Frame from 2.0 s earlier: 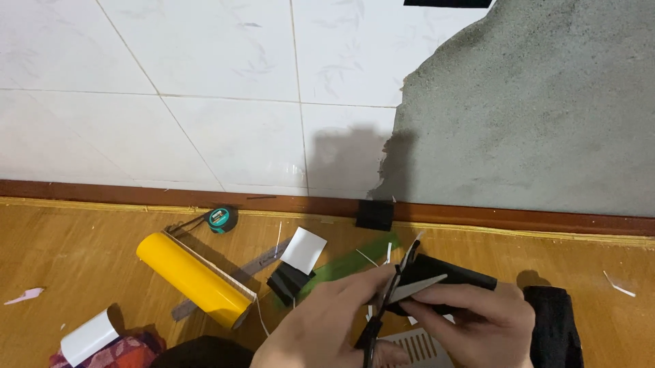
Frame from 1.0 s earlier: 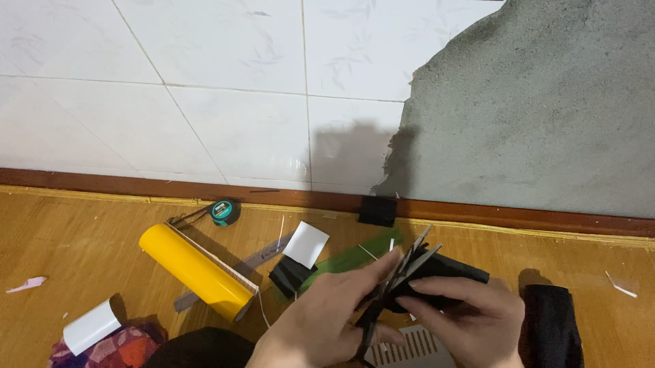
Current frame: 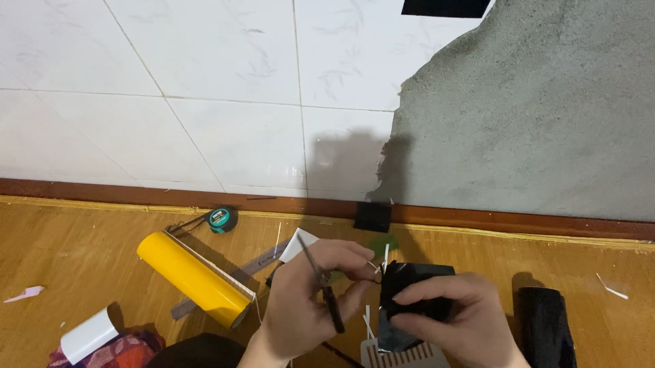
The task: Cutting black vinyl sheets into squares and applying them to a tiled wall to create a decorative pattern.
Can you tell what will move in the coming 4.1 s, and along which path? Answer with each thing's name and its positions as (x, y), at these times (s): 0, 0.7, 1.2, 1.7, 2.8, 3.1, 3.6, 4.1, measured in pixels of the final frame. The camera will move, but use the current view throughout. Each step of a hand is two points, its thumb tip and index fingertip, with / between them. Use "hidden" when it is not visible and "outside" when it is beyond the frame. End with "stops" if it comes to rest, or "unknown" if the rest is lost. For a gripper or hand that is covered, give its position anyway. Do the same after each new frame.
black-handled scissors: (326, 286) (325, 260) (288, 290) (312, 323) (309, 271) (350, 301) (385, 293) (389, 295)
black vinyl square: (414, 296) (429, 292) (442, 283) (431, 284) (411, 277) (443, 248) (467, 248) (468, 257)
left hand: (365, 295)/(361, 267) (373, 271)/(363, 257) (371, 307)/(339, 283) (372, 319)/(347, 306) (366, 293)/(335, 256) (382, 317)/(369, 268) (419, 353)/(395, 281) (419, 352)/(409, 300)
right hand: (402, 327)/(401, 305) (411, 324)/(406, 328) (417, 302)/(417, 316) (408, 302)/(409, 315) (424, 278)/(426, 234) (435, 274)/(459, 226) (450, 277)/(468, 241) (449, 284)/(460, 256)

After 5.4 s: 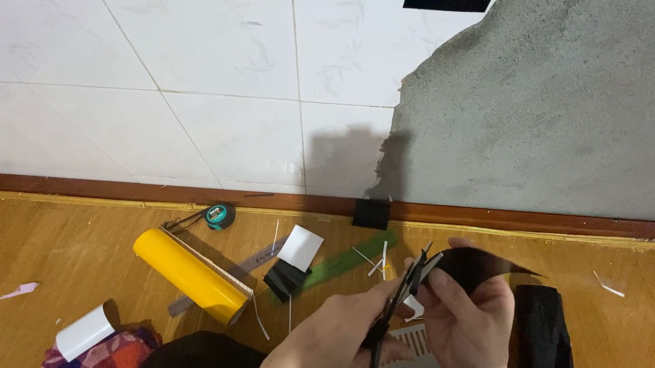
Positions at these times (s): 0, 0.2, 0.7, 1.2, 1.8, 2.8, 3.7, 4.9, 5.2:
black-handled scissors: (394, 301) (395, 303) (394, 301) (397, 305) (360, 284) (316, 265) (378, 288) (376, 299) (376, 301)
black vinyl square: (473, 268) (477, 264) (475, 262) (472, 266) (482, 274) (406, 277) (419, 287) stops
left hand: (409, 353)/(407, 297) (400, 356)/(410, 280) (400, 350)/(407, 268) (410, 344)/(409, 265) (354, 324)/(360, 273) (375, 287)/(351, 251) (400, 342)/(394, 262) (405, 348)/(400, 261) (403, 345)/(406, 251)
right hand: (444, 277)/(454, 244) (443, 278)/(456, 239) (442, 274)/(454, 238) (441, 276)/(456, 238) (477, 261)/(481, 252) (445, 249)/(408, 235) (403, 283)/(395, 269) (404, 280)/(394, 274) (407, 278)/(396, 278)

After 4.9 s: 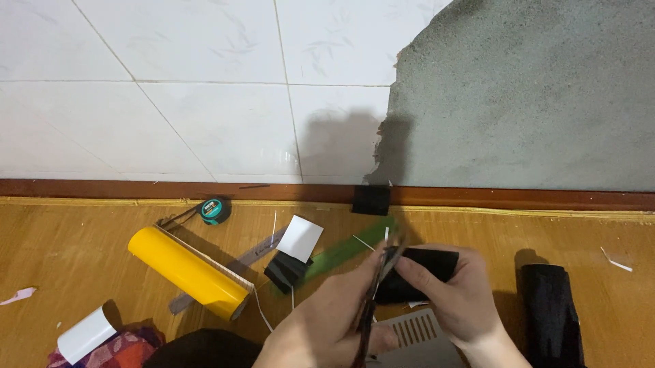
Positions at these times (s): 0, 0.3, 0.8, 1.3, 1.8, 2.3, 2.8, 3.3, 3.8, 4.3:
black-handled scissors: (374, 289) (372, 293) (319, 249) (402, 289) (487, 281) (487, 273) (493, 269) (510, 274) (489, 266) (470, 275)
black vinyl square: (418, 273) (415, 271) (413, 281) (511, 229) (591, 230) (612, 227) (614, 224) (618, 224) (625, 222) (636, 219)
left hand: (405, 340)/(398, 248) (401, 339)/(403, 238) (376, 266)/(355, 229) (434, 328)/(427, 300) outside/(476, 301) (517, 362)/(480, 295) (537, 365)/(485, 299) outside/(501, 300) (520, 344)/(482, 287) outside/(473, 213)
right hand: (403, 267)/(392, 261) (406, 265)/(394, 265) (397, 284)/(393, 282) (480, 257)/(504, 181) (531, 267)/(629, 163) (553, 258)/(643, 159) (552, 254)/(653, 157) (555, 253)/outside (554, 255)/outside (586, 244)/outside

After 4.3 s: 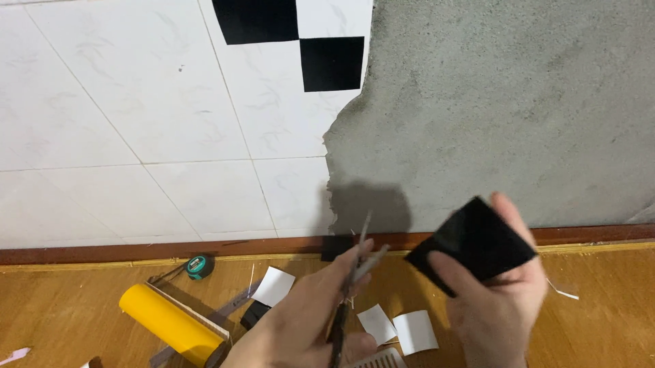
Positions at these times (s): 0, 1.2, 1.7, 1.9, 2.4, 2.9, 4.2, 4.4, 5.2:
black-handled scissors: (346, 289) (373, 303) (372, 298) (369, 299) (361, 304) (334, 291) (360, 306) (360, 306) (342, 316)
black vinyl square: (472, 245) (455, 261) (454, 258) (453, 258) (443, 260) (447, 251) (403, 241) (392, 245) (391, 272)
left hand: (382, 340)/(366, 248) (372, 347)/(377, 291) (371, 337)/(383, 281) (374, 336)/(381, 276) (385, 352)/(369, 287) (377, 337)/(335, 239) (383, 308)/(375, 279) (367, 308)/(364, 298) (359, 329)/(361, 321)
right hand: (444, 265)/(492, 198) (421, 288)/(474, 210) (419, 284)/(473, 208) (418, 285)/(474, 208) (414, 283)/(462, 210) (438, 275)/(495, 203) (391, 298)/(388, 311) (388, 291)/(373, 298) (379, 305)/(415, 228)

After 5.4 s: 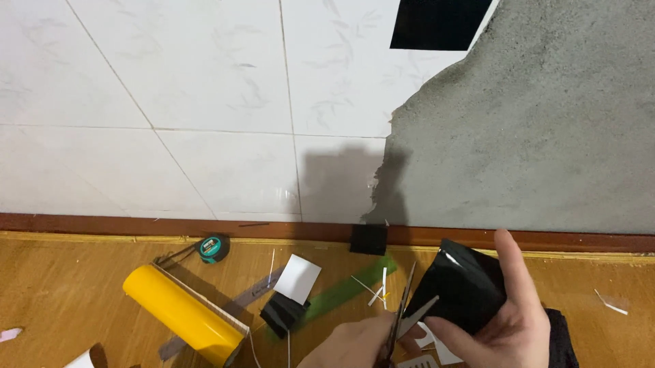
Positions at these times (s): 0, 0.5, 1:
left hand: (406, 344)/(413, 344) (403, 346)/(412, 325) (407, 348)/(411, 321)

